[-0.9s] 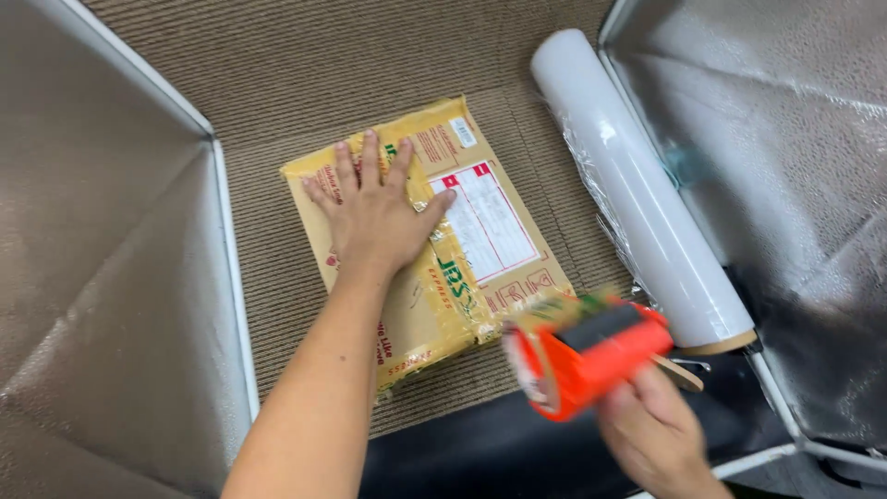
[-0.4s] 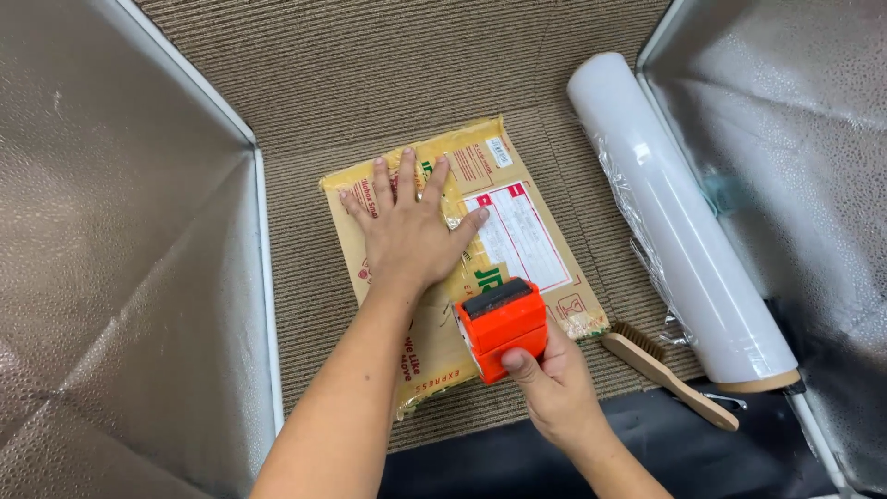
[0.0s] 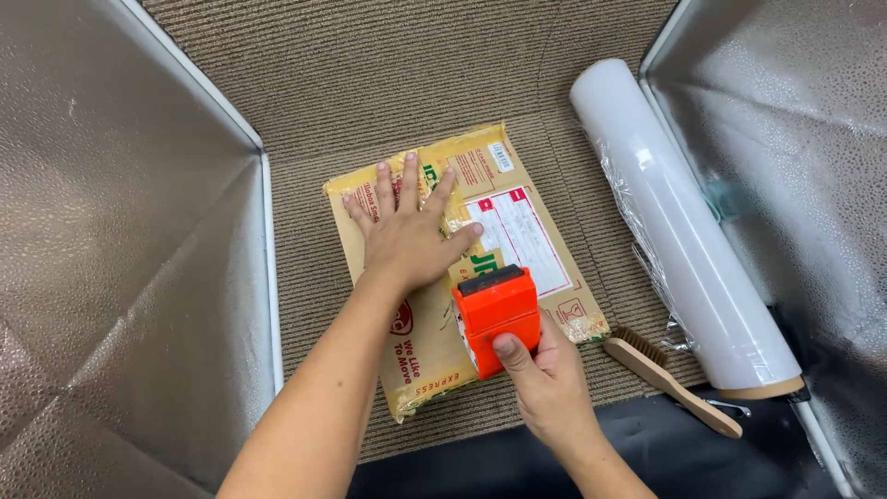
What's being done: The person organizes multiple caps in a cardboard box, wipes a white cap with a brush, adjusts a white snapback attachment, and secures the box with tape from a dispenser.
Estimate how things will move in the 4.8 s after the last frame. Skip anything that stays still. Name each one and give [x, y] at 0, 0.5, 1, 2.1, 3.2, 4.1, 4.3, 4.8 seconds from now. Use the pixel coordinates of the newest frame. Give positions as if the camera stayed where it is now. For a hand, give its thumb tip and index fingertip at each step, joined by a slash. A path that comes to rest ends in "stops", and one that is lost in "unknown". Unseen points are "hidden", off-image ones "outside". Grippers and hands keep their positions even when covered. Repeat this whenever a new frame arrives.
orange tape dispenser: [496, 322] [492, 314] [487, 294] [480, 234] [505, 320] [526, 383] [547, 438] [536, 461]
left hand: [483, 223]/[448, 166] [495, 249]/[458, 284] [475, 198]/[465, 213] [427, 158]/[422, 128] [443, 261]/[452, 168] [443, 260]/[456, 170] [445, 260]/[456, 171] [475, 236]/[450, 161]
right hand: [503, 337]/[484, 320] [497, 327]/[485, 325] [492, 321]/[481, 314] [488, 257]/[478, 268] [517, 336]/[516, 366] [537, 402]/[540, 432] [557, 461]/[549, 471] [545, 491]/[538, 498]

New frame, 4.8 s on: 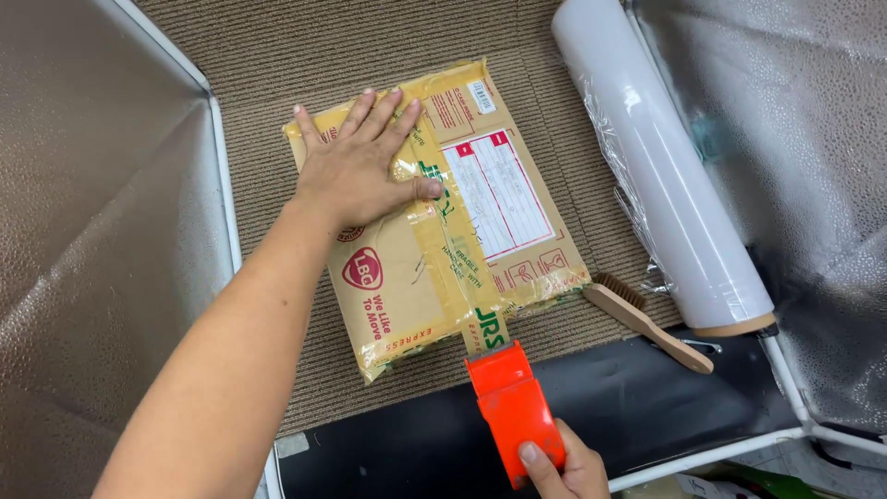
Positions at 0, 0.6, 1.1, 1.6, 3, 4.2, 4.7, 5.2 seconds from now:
orange tape dispenser: [514, 412] [496, 384] [506, 404] [503, 388] [493, 455] [728, 412] [814, 451] [814, 451]
left hand: [447, 184]/[417, 101] [511, 227]/[435, 162] [512, 224]/[432, 160] [494, 328]/[475, 246] [436, 323]/[476, 250] [487, 332]/[470, 247] [489, 333]/[476, 247] [517, 318]/[486, 246]
right hand: [523, 439]/[516, 446] [503, 410]/[493, 412] [508, 429]/[497, 430] [497, 410]/[501, 416] [474, 448]/[508, 451] [754, 442]/[739, 427] [581, 362]/[601, 305] [815, 315]/[799, 300]

